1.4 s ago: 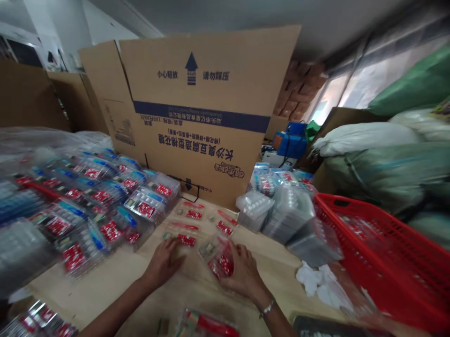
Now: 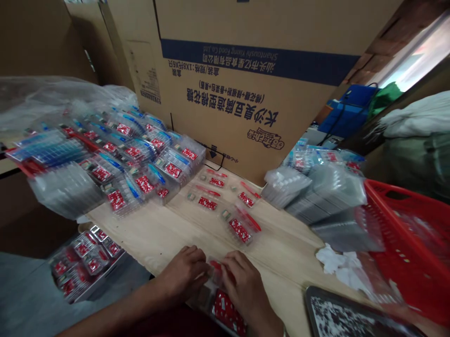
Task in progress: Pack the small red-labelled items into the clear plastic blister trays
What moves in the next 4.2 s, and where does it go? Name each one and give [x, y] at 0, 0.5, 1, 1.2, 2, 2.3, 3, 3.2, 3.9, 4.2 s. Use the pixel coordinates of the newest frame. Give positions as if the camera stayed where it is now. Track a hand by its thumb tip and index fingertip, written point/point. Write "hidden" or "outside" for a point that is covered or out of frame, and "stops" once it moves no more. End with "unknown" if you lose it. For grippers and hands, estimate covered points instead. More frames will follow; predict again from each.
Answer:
stack of filled clear blister trays: [220, 300] [216, 292] [223, 296] [218, 299] [213, 296] [214, 301] [225, 292] [220, 296] [220, 293] [225, 302]
clear blister tray with red packet: hidden hidden hidden hidden hidden hidden hidden hidden [223, 289] [272, 295]
left hand: [206, 276]/[210, 273] [201, 295]/[210, 261] [199, 292]/[208, 268] [200, 296]/[206, 264] [197, 279]/[202, 263] [201, 300]/[212, 266] [184, 265]/[182, 269] [200, 292]/[200, 293] [204, 272]/[202, 261] [204, 298]/[209, 255]
right hand: [225, 267]/[218, 267] [212, 283]/[204, 270] [210, 278]/[204, 272] [213, 274]/[205, 268] [216, 282]/[209, 280] [214, 279]/[207, 277] [211, 296]/[206, 294] [226, 279]/[221, 281] [231, 329]/[227, 266] [270, 306]/[275, 268]

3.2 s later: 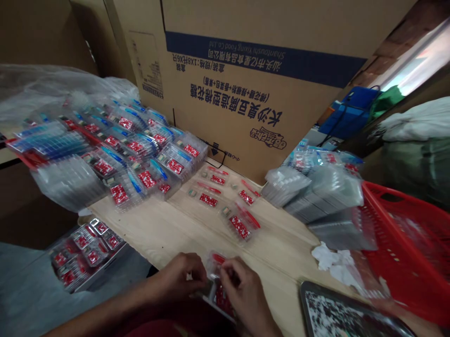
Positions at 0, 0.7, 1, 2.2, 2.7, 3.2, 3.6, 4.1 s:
small stack of blister trays with red packets: [240, 223] [240, 223] [240, 223] [240, 228] [261, 241] stops
clear blister tray with red packet: hidden [222, 283] [269, 290] [240, 225] hidden hidden hidden hidden
left hand: [201, 285]/[201, 286] [204, 267]/[202, 256] [204, 290]/[209, 251] [208, 288]/[210, 238] [212, 292]/[218, 245] [212, 278]/[219, 252] [206, 297]/[216, 268] unknown
right hand: [225, 273]/[221, 275] [229, 320]/[226, 261] [267, 299]/[273, 264] [240, 243]/[247, 213] [262, 254]/[273, 229] [261, 259]/[269, 228] stops

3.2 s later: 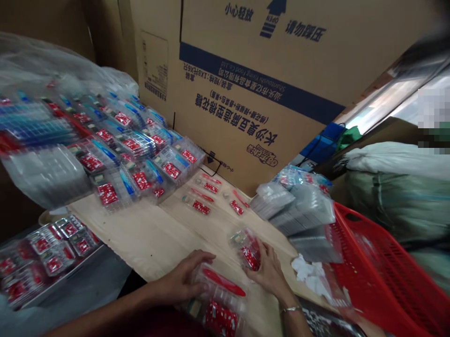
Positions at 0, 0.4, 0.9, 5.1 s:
stack of filled clear blister trays: [218, 303] [217, 301] hidden [231, 323]
left hand: [206, 289]/[213, 261] [199, 309]/[213, 278] unknown
right hand: [249, 269]/[257, 238] [248, 269]/[257, 238] [248, 269]/[257, 240] [231, 288]/[225, 283]

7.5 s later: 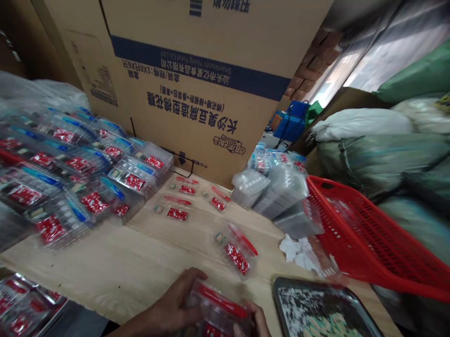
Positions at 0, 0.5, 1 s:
stack of filled clear blister trays: [219, 314] [215, 302] [215, 302]
small stack of blister trays with red packets: [237, 252] [229, 246] [233, 254]
clear blister tray with red packet: [174, 210] [175, 211] [193, 237]
left hand: [201, 311]/[204, 280] [171, 226]/[175, 215] [185, 246]/[184, 250]

